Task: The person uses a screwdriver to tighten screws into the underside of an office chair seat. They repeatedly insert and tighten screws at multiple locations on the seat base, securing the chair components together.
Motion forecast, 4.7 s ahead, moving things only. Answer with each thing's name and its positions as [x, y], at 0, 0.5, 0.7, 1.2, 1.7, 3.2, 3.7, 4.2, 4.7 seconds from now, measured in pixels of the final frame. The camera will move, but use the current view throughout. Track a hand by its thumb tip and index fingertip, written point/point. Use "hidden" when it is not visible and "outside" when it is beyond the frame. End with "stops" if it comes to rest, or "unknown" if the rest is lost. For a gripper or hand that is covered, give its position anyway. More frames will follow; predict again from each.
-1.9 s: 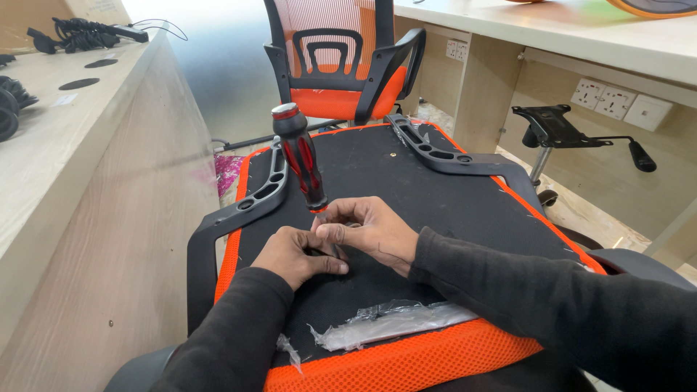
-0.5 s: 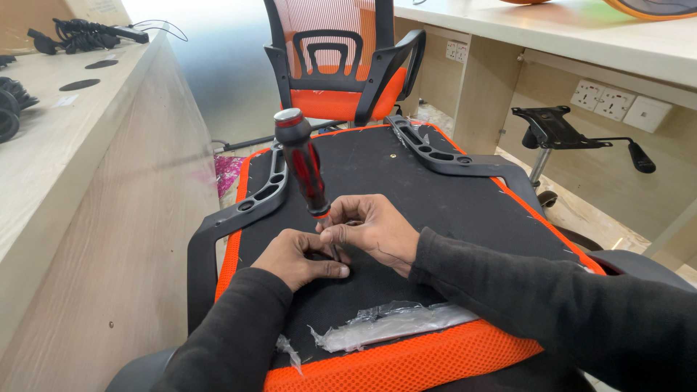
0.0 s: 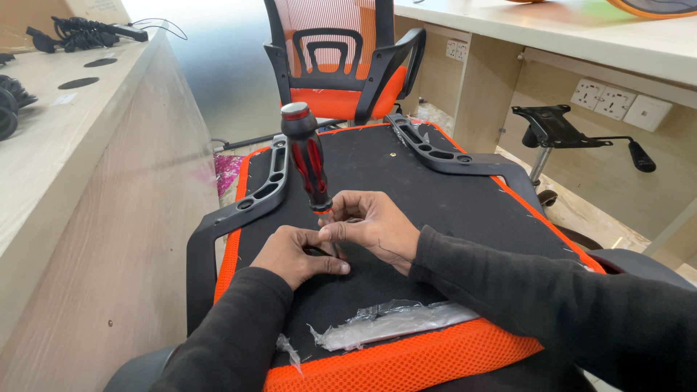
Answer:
right hand: [322, 232]/[327, 223] [325, 233]/[322, 225] [326, 226]/[322, 230] [326, 229]/[325, 225] [326, 231]/[325, 224] [323, 227]/[316, 233] [329, 227]/[323, 231] [324, 231]/[323, 229] [322, 228]/[323, 220]

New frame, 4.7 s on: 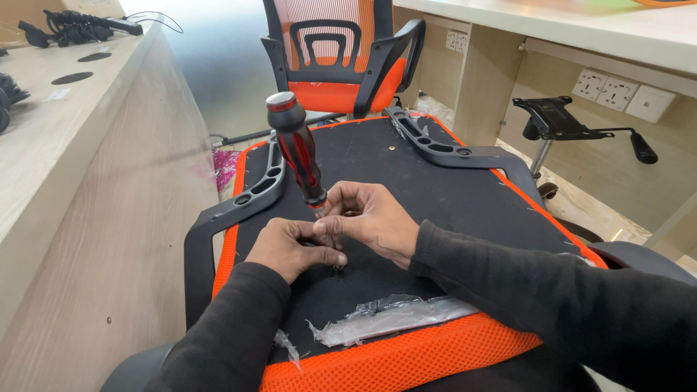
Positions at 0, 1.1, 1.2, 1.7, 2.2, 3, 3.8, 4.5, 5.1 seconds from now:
red and black screwdriver: [309, 181] [309, 184] [311, 183] [296, 190] [302, 184] [302, 184] [312, 177] [312, 176] [327, 172]

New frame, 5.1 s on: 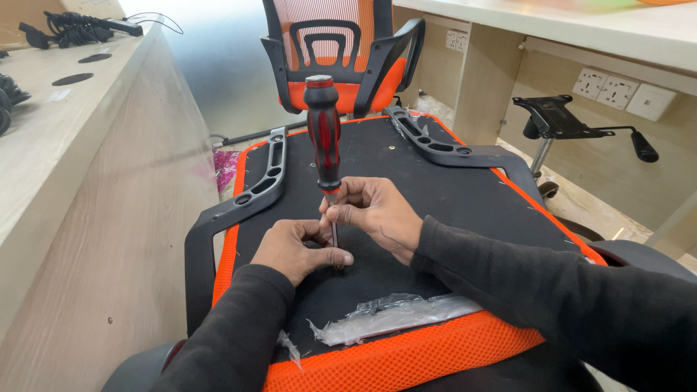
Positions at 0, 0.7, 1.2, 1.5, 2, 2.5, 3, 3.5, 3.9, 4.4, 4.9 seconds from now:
red and black screwdriver: [328, 171] [321, 210] [326, 225] stops
left hand: [346, 263]/[334, 255] [345, 274]/[338, 262] [314, 230]/[303, 227] [310, 227]/[301, 226] [305, 225]/[297, 226] [315, 227]/[298, 232] stops
right hand: [327, 214]/[326, 209] [354, 216]/[339, 208] [334, 264]/[335, 251] [345, 265]/[333, 268] [341, 269]/[334, 262] [335, 262]/[325, 253] [341, 263]/[326, 261] [346, 259]/[326, 260] [342, 262]/[332, 258] [340, 263]/[339, 256] [342, 265]/[338, 258]

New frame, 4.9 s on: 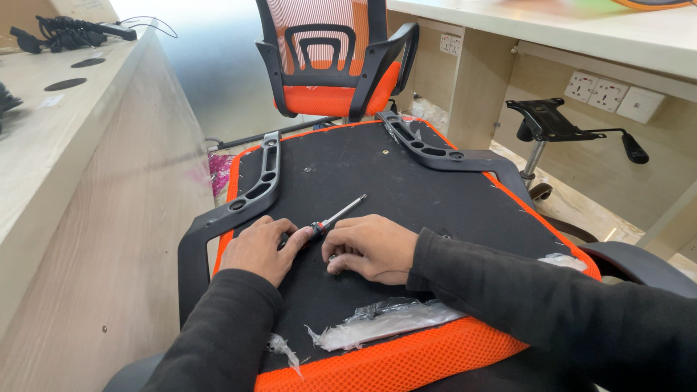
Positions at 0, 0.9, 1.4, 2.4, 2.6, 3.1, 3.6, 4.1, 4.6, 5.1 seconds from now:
silver bolt: [334, 264] [332, 258] [333, 260] [334, 265] [335, 261] [339, 246] stops
left hand: [310, 232]/[293, 238] [308, 230]/[293, 236] [308, 230]/[293, 236] [310, 230]/[294, 237] [309, 229]/[293, 235] [310, 231]/[295, 236] [318, 239]/[318, 221] [293, 241]/[309, 187] [296, 251]/[303, 177] [316, 248]/[312, 191]
right hand: [337, 269]/[333, 262] [331, 279]/[322, 257] [337, 278]/[322, 262] [339, 262]/[327, 259] [346, 258]/[326, 263] [345, 250]/[343, 242] [342, 253]/[338, 242] [316, 249]/[307, 235] [307, 237]/[300, 219] [328, 210]/[320, 205]

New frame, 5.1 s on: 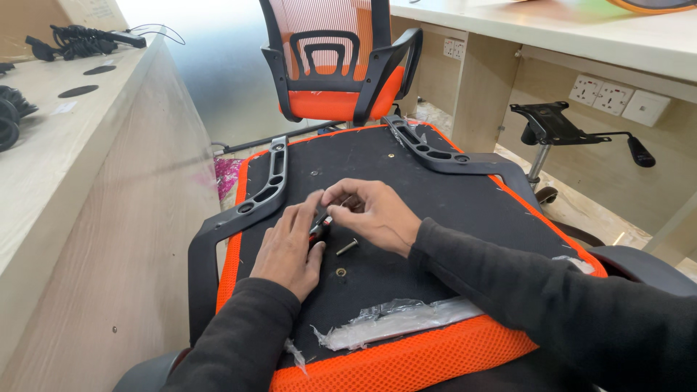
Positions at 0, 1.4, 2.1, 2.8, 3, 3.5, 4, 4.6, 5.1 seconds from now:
silver bolt: [328, 220] [338, 265] [339, 257] [344, 254] [336, 256] [342, 268] [337, 260] [346, 263] [354, 266]
left hand: [320, 248]/[317, 191] [303, 238]/[310, 233] [310, 250]/[311, 235] [309, 250]/[312, 234] [309, 251]/[312, 236] [310, 250]/[313, 235] [310, 250]/[313, 235] [310, 247]/[316, 234] [315, 260]/[318, 236]
right hand: [333, 210]/[324, 205] [343, 279]/[330, 267] [338, 273]/[336, 261] [339, 272]/[336, 265] [340, 271]/[338, 259] [341, 268]/[344, 261] [336, 270]/[342, 259] [334, 290]/[326, 284] [361, 273]/[356, 262]

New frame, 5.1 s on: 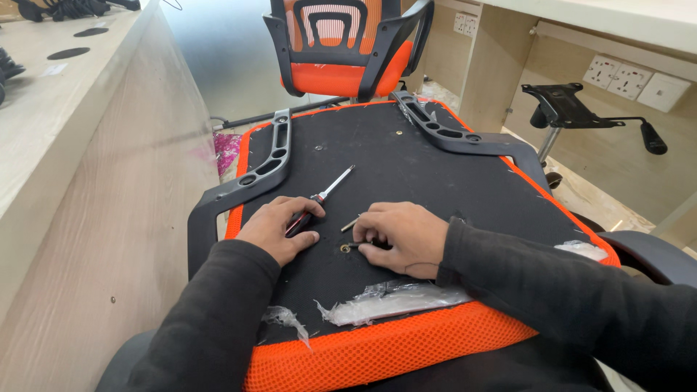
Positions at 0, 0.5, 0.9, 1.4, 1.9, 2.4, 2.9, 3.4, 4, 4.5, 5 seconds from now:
silver bolt: [357, 245] [357, 227] [344, 237] [346, 239] [345, 236] [345, 238] [343, 237] [343, 239] stops
right hand: [364, 253]/[360, 241] [361, 233]/[350, 228] [348, 249]/[343, 239] [346, 255]/[351, 242] [338, 259]/[355, 240] [342, 263]/[342, 235] [339, 257]/[352, 243] [342, 262]/[340, 244] [341, 261]/[342, 249] [340, 260]/[349, 244] [425, 174]/[425, 171]

